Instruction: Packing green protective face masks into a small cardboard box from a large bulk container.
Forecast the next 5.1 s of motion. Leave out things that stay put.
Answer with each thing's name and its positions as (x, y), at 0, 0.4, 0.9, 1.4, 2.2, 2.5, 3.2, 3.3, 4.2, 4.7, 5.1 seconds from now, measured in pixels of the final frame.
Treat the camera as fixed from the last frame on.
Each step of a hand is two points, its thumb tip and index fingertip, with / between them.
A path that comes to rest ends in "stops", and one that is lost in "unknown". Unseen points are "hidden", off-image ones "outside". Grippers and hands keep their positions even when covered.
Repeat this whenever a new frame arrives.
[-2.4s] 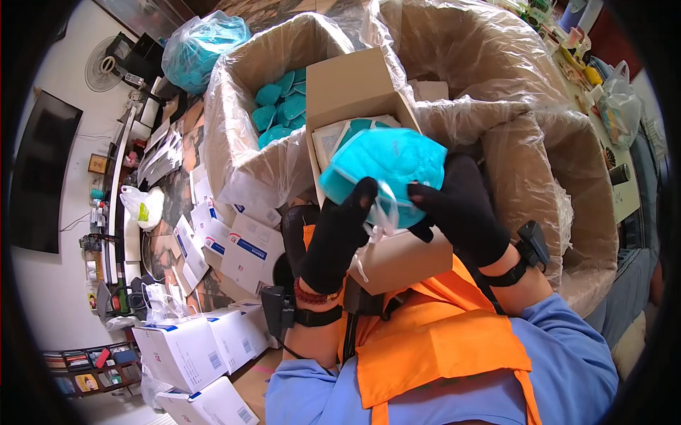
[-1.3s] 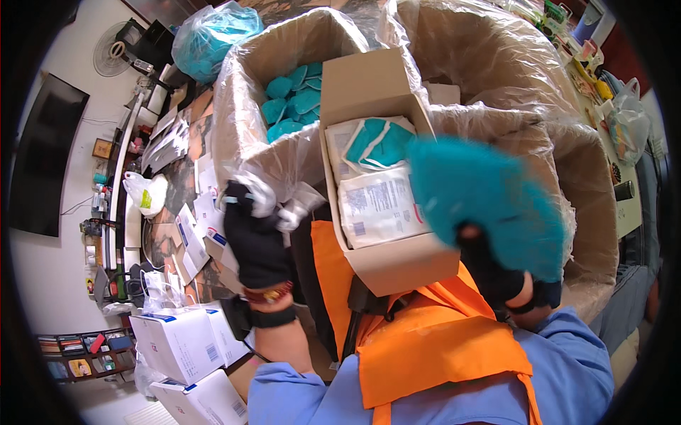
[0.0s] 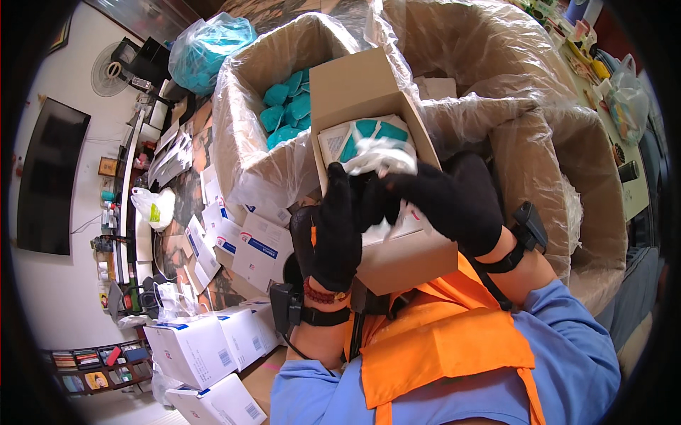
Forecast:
bundle of white elastic straps: (383, 165) (405, 176) (401, 168) (413, 167) (416, 181) (411, 219) (399, 200) (403, 192) (389, 156) (401, 191) (423, 175)
left hand: (340, 174)/(374, 168) (389, 203)/(398, 180) (415, 226)/(418, 200) (406, 200)/(423, 210) (413, 219)/(423, 230) (370, 258)/(375, 274) (389, 201)/(395, 198) (393, 219)/(405, 198) (365, 185)/(367, 174) (409, 216)/(416, 199) (415, 226)/(419, 224)
right hand: (387, 199)/(373, 191) (395, 170)/(373, 173) (395, 164)/(372, 176) (404, 152)/(386, 168) (416, 140)/(398, 154) (438, 124)/(426, 132) (411, 223)/(413, 235) (412, 227)/(414, 240) (455, 142)/(425, 146) (412, 192)/(395, 196) (416, 170)/(400, 179)

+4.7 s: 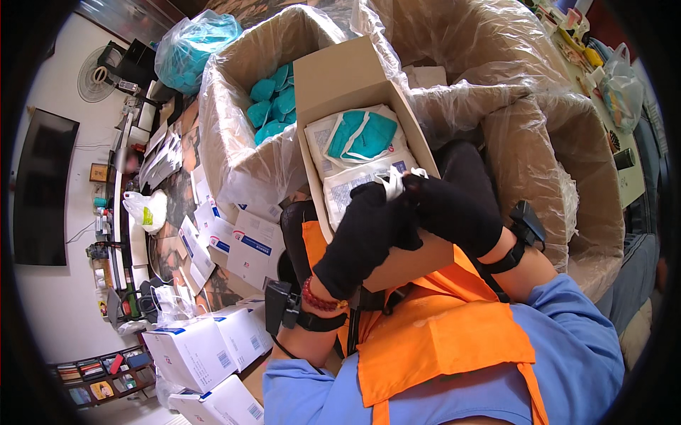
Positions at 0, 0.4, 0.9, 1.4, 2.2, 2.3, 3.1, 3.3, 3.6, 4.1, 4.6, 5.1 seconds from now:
bundle of white elastic straps: (396, 183) (419, 165) (413, 181) (413, 188) (419, 189) (419, 189) (421, 180) (419, 180) (443, 174) (358, 197) (429, 178) (427, 176)
left hand: (405, 209)/(412, 190) (411, 218)/(415, 216) (416, 220)/(420, 215) (406, 214)/(420, 205) (408, 209)/(421, 207) (409, 210)/(422, 208) (419, 210)/(426, 207) (418, 208)/(426, 212) (421, 228)/(423, 234) (328, 219)/(339, 210) (435, 224)/(428, 162) (434, 224)/(435, 196)
right hand: (407, 183)/(390, 188) (411, 161)/(395, 170) (406, 169)/(384, 185) (412, 171)/(390, 179) (415, 171)/(394, 176) (414, 172)/(393, 177) (417, 158)/(399, 172) (415, 165)/(405, 179) (435, 151)/(423, 156) (484, 127)/(467, 117) (436, 165)/(427, 154) (427, 165)/(408, 166)

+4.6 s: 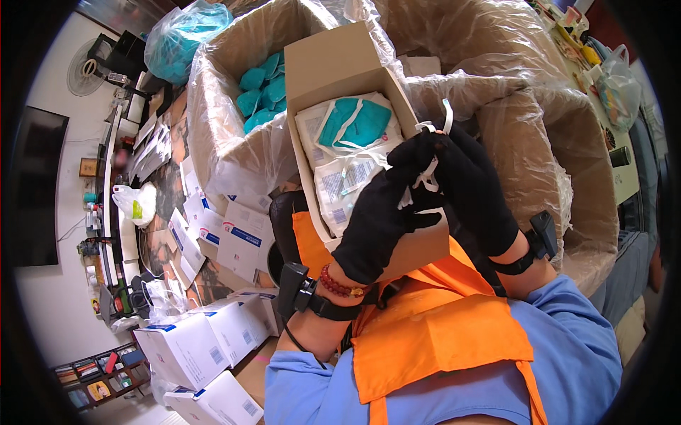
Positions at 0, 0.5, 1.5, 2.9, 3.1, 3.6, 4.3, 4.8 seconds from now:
bundle of white elastic straps: (426, 168) (423, 166) (415, 210) (430, 354) (434, 353) (458, 319) (450, 270) (428, 231)
left hand: (431, 216)/(424, 151) (430, 216)/(431, 187) (420, 233)/(420, 219) (407, 371)/(404, 363) (406, 370)/(399, 364) (426, 329)/(427, 327) (437, 313)/(449, 292) (404, 257)/(410, 243)
right hand: (433, 155)/(424, 143) (423, 155)/(403, 155) (410, 257)/(381, 199) (493, 382)/(486, 366) (493, 377)/(503, 355) (448, 352)/(452, 338) (450, 286)/(442, 303) (441, 205)/(437, 239)

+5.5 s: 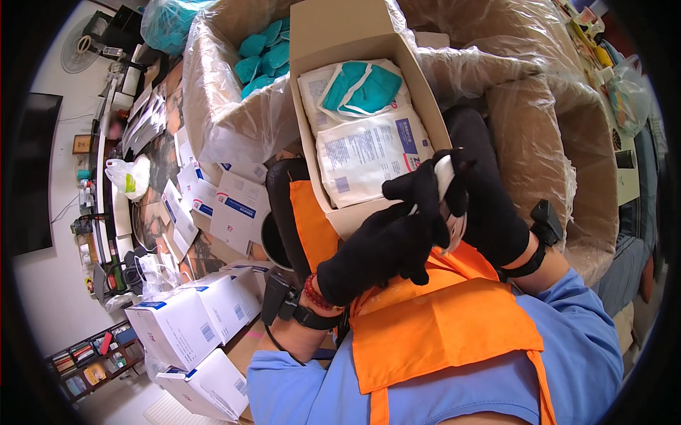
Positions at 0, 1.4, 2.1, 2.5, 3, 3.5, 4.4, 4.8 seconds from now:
bundle of white elastic straps: (449, 200) (438, 226) (444, 217) (459, 222) (462, 296) hidden hidden hidden
left hand: (418, 227)/(432, 224) (429, 248)/(436, 254) (418, 251)/(427, 228) (432, 254)/(435, 246) (427, 323)/(420, 323) (281, 261)/(280, 252) (363, 181)/(358, 141) (357, 189)/(354, 145)
right hand: (449, 164)/(438, 192) (436, 214)/(424, 214) (452, 159)/(434, 208) (466, 162)/(467, 205) (512, 246)/(511, 255) (614, 136)/(616, 120) (400, 176)/(382, 151) (396, 176)/(374, 144)

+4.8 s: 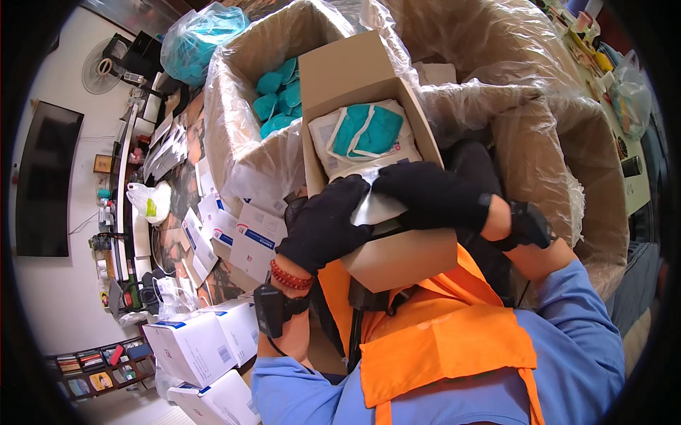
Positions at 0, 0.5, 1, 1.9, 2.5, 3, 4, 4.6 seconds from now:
teal mask in white wrapper: (375, 197) (374, 182) (375, 201) (376, 203) (357, 213) (361, 206) (364, 136) (364, 136)
teal mask in white wrapper: hidden hidden hidden hidden (388, 177) (388, 177) (364, 205) (379, 208)
left hand: (367, 226)/(364, 186) (344, 180)/(343, 176) (339, 163)/(345, 163) (333, 155)/(326, 144) (344, 170)/(348, 181) (318, 163)/(316, 159) (319, 189)/(321, 185) (357, 178)/(357, 185)
right hand: (403, 213)/(381, 185) (386, 170)/(387, 161) (370, 163)/(366, 151) (387, 178)/(396, 171) (381, 242)/(381, 231) (400, 242)/(396, 232) (381, 209)/(372, 197) (373, 193)/(373, 185)

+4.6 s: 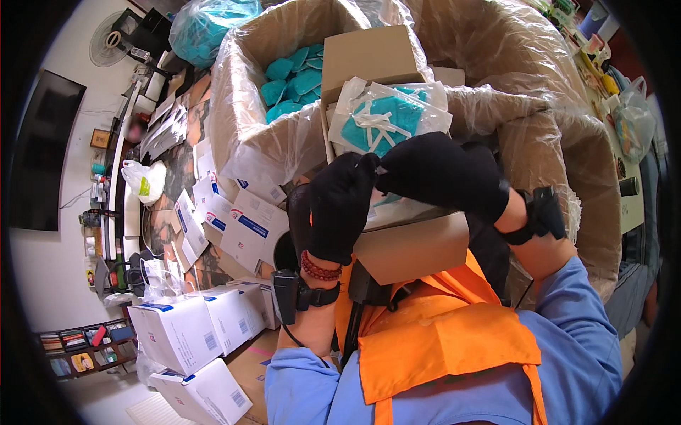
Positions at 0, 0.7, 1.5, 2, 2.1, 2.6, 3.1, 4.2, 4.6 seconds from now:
teal mask in white wrapper: (392, 198) (368, 198) (400, 121) stops
teal mask in white wrapper: hidden hidden (374, 195) (388, 177) (395, 189) (395, 210) (394, 205) (392, 213) (400, 171)
left hand: (373, 165)/(372, 172) (307, 152)/(299, 141) (326, 167)/(322, 157) (338, 170)/(337, 157) (337, 169)/(338, 160) (363, 174)/(365, 167) (379, 173)/(376, 150) (365, 186)/(365, 163) (377, 182)/(380, 160)
right hand: (389, 181)/(388, 173) (412, 207)/(420, 194) (378, 187)/(373, 176) (402, 162)/(395, 155) (398, 159)/(392, 150) (374, 174)/(374, 174) (386, 181)/(384, 181) (385, 193)/(384, 181) (396, 208)/(394, 202)

